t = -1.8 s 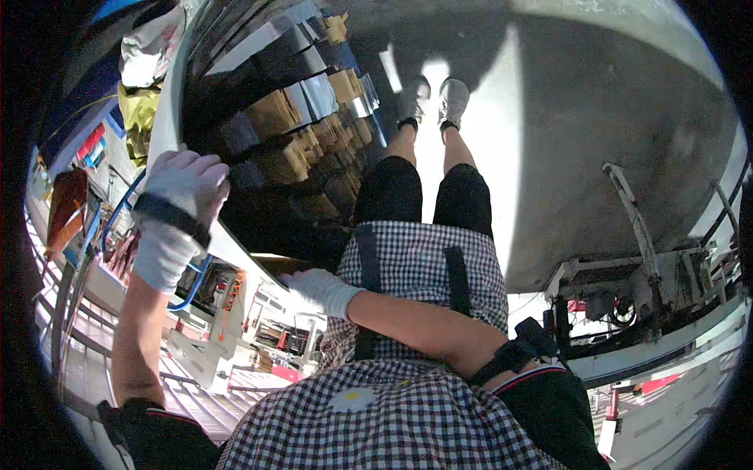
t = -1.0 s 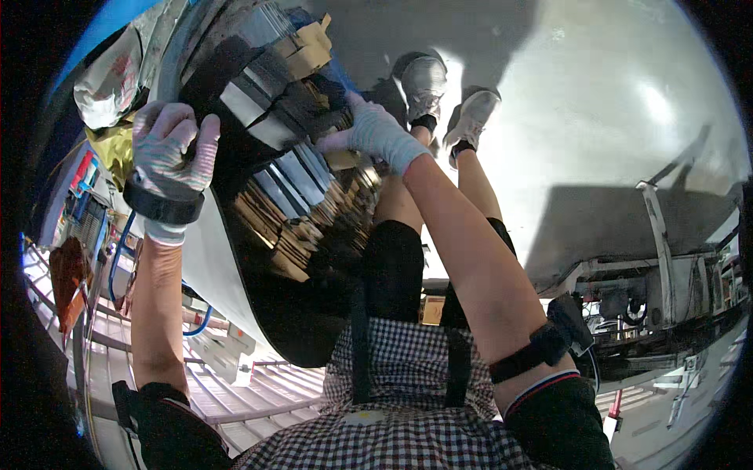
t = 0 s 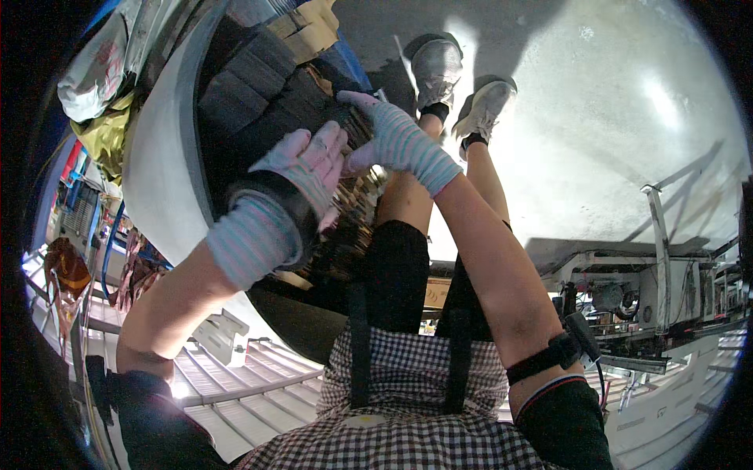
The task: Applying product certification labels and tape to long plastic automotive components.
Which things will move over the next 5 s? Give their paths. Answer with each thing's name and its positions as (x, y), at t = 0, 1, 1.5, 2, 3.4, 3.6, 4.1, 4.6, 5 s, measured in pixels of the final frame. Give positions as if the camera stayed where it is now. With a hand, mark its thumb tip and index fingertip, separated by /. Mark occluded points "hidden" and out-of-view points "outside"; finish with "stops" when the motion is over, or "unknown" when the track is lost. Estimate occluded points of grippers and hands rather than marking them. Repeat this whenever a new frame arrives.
black tape roll: (277, 211) (199, 224) (148, 201) (144, 267) (169, 287) (164, 293) (158, 281) (161, 241) (167, 146)
taped bundle of short foam pads with brown backing: (324, 123) (353, 135) (345, 149) (338, 153) (350, 135) stops
left hand: (332, 217)/(344, 165) (316, 192)/(323, 145) (252, 203)/(258, 135) (245, 240)/(238, 158) (264, 243)/(242, 162) (254, 244)/(236, 166) (258, 240)/(239, 157) (248, 205)/(251, 128) (243, 82)/(233, 20)
right hand: (346, 173)/(339, 98) (375, 166)/(377, 89) (368, 188)/(372, 106) (373, 191)/(378, 102) (276, 125)/(253, 101) (314, 36)/(318, 14) (373, 104)/(367, 70) (292, 187)/(286, 138) (423, 221)/(433, 199)

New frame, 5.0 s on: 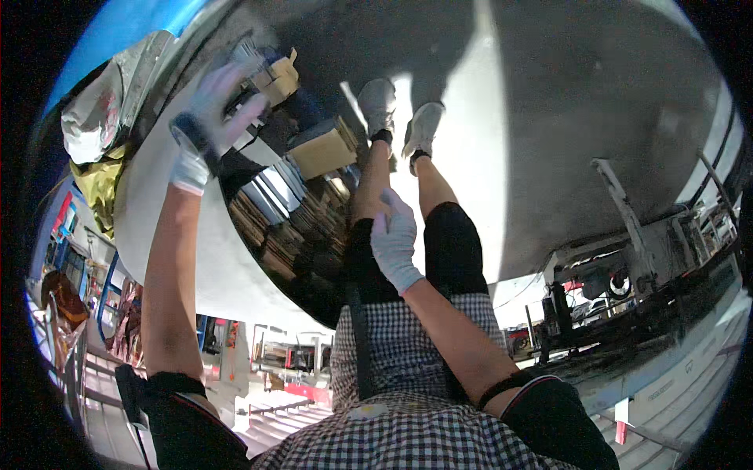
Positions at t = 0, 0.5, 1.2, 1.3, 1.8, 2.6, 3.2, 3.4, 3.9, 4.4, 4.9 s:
black tape roll: (195, 141) (253, 284) hidden hidden hidden hidden (327, 370) (325, 373) (334, 376) (364, 382) (378, 387)
left hand: (249, 103)/(244, 65) (279, 284)/(293, 254) (454, 221)/(460, 164) (498, 236)/(507, 190) (479, 250)/(488, 228) (378, 318)/(384, 309) (321, 370)/(323, 370) (321, 371)/(324, 370) (331, 376)/(332, 374) (364, 384)/(364, 381) (376, 387)/(376, 386)
right hand: (380, 211)/(384, 193) (443, 306)/(440, 289) (410, 308)/(419, 290) (399, 308)/(407, 288) (316, 271)/(316, 262) (278, 301)/(279, 295) (256, 287)/(256, 283) (264, 319)/(263, 316) (294, 347)/(292, 346) (329, 357)/(329, 355) (376, 388)/(376, 387)

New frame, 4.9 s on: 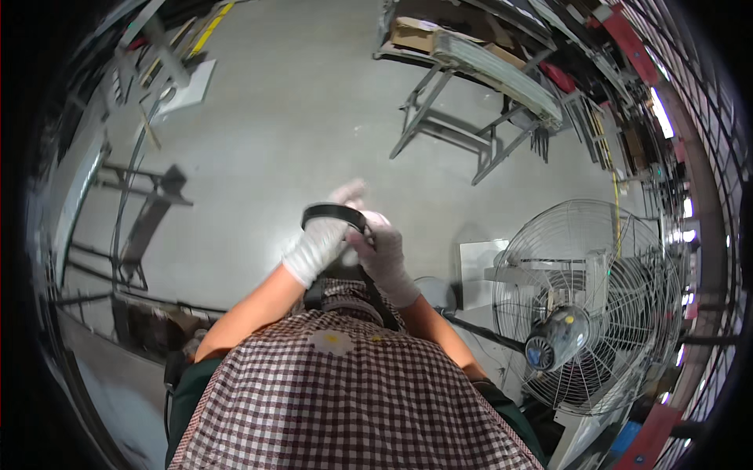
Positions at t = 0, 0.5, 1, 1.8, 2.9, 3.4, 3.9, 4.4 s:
black tape roll: (335, 220) (419, 83) (485, 75) (507, 77) (480, 69) (467, 1) outside outside
narrow metal bench with taped top: (494, 76) (494, 76) (494, 76) (475, 57) (452, 24) outside stops
left hand: (356, 217)/(365, 196) (417, 71)/(420, 82) (431, 57)/(425, 66) (426, 22)/(422, 26) (421, 4)/(413, 3) outside outside outside
right hand: (345, 236)/(351, 221) (424, 90)/(420, 84) (474, 74)/(476, 77) (502, 76)/(503, 79) (471, 65)/(474, 70) outside/(463, 2) outside outside

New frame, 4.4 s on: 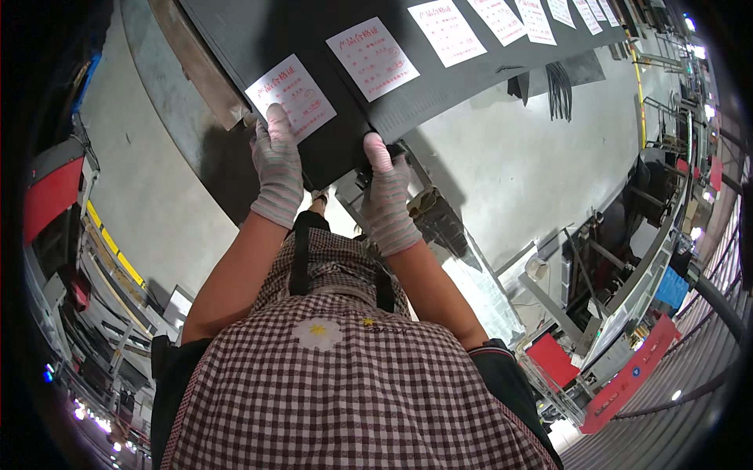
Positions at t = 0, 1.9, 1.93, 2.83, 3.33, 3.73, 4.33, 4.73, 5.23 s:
black tape roll: (388, 159) (441, 181) (442, 181) (471, 181) (465, 187) (444, 216) (433, 222) (419, 208) (424, 142)
bundle of long black strips: (259, 47) (335, 130) (333, 130) (334, 135) (328, 122) (328, 136) (328, 136) (328, 136) (337, 125)
white certification label with red print: (291, 100) (379, 190) (378, 191) (374, 200) (367, 180) (367, 196) (367, 196) (367, 196) (371, 180)
left hand: (274, 105)/(280, 109) (346, 210)/(347, 191) (346, 211)/(345, 191) (357, 215)/(345, 195) (368, 209)/(329, 190) (449, 272)/(432, 179) (405, 239)/(403, 221) (293, 264)/(294, 259) (351, 179)/(372, 171)
right hand: (371, 138)/(374, 137) (423, 197)/(424, 176) (422, 197)/(423, 177) (423, 232)/(455, 168) (430, 220)/(447, 197) (441, 258)/(437, 241) (441, 264)/(435, 247) (420, 236)/(429, 213) (357, 239)/(380, 170)

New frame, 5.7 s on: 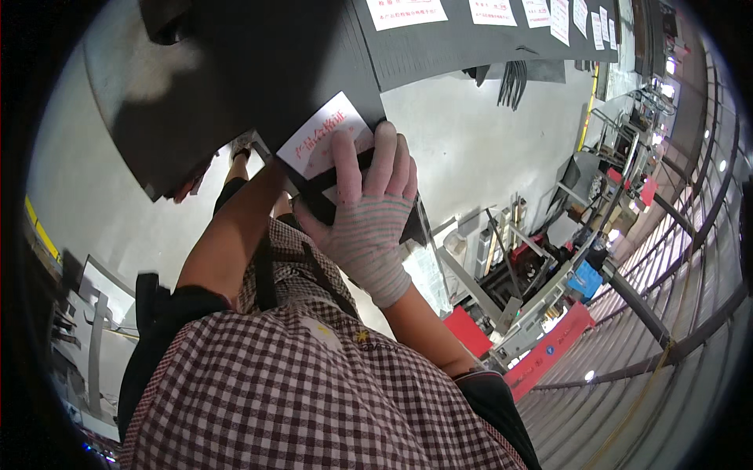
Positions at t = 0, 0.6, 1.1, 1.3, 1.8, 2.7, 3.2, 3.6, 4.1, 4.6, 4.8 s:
black tape roll: (395, 163) (351, 250) (392, 130) (395, 134) (406, 147) (417, 149) (356, 275) (409, 125) (415, 113) (335, 221) (365, 244)
bundle of long black strips: (308, 68) (296, 61) (309, 64) (303, 59) (295, 59) (321, 132) (322, 155) (314, 124) (317, 104) (312, 105) (316, 87)
white certification label with red print: (331, 146) (339, 157) (353, 162) (343, 160) (338, 174) (398, 314) (409, 338) (401, 305) (405, 316) (409, 328) (419, 327)
left hand: (322, 131)/(333, 125) (341, 196)/(341, 168) (350, 195)/(360, 182) (343, 190)/(354, 176) (277, 157)/(270, 138) (305, 174)/(263, 152) (271, 240)/(269, 237) (290, 171)/(287, 143) (362, 113)/(369, 99) (323, 194)/(313, 156) (348, 185)/(366, 149)
right hand: (307, 208)/(347, 130) (341, 275)/(336, 231) (382, 127)/(382, 120) (375, 124)/(366, 114) (396, 164)/(387, 146) (392, 172)/(398, 155) (352, 276)/(323, 232) (354, 179)/(393, 150) (301, 187)/(342, 135) (323, 213)/(366, 133) (354, 234)/(342, 197)

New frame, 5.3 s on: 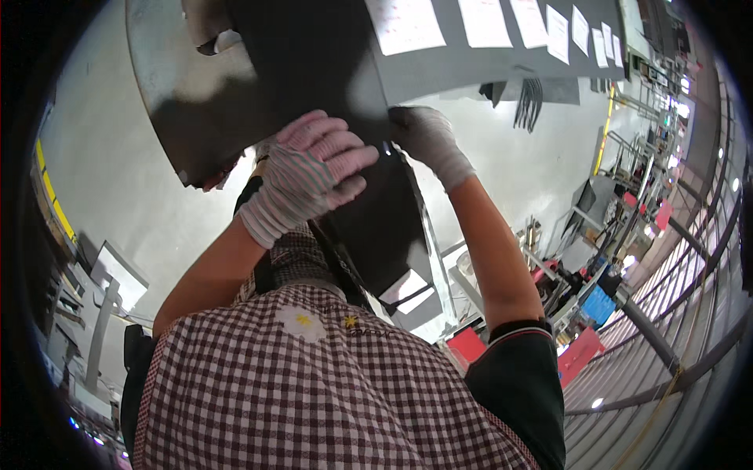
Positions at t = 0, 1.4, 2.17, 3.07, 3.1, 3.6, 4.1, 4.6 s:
black tape roll: (398, 127) (411, 168) (402, 141) (416, 145) (411, 144) (438, 141) (329, 216) (431, 159)
bundle of long black strips: (333, 94) (349, 146) (342, 147) (347, 145) (347, 148) (332, 124) (329, 128) (330, 110)
left hand: (354, 177)/(371, 153) (335, 193)/(319, 177) (295, 124)/(279, 101) (303, 164)/(310, 161) (303, 163)/(311, 159) (371, 142)/(372, 133) (327, 192)/(324, 167) (353, 182)/(367, 153)
right hand: (384, 128)/(386, 122) (384, 168)/(395, 156) (366, 145)/(391, 129) (394, 154)/(412, 141) (394, 158)/(416, 140) (322, 191)/(348, 141) (314, 188)/(350, 136) (420, 163)/(415, 151)

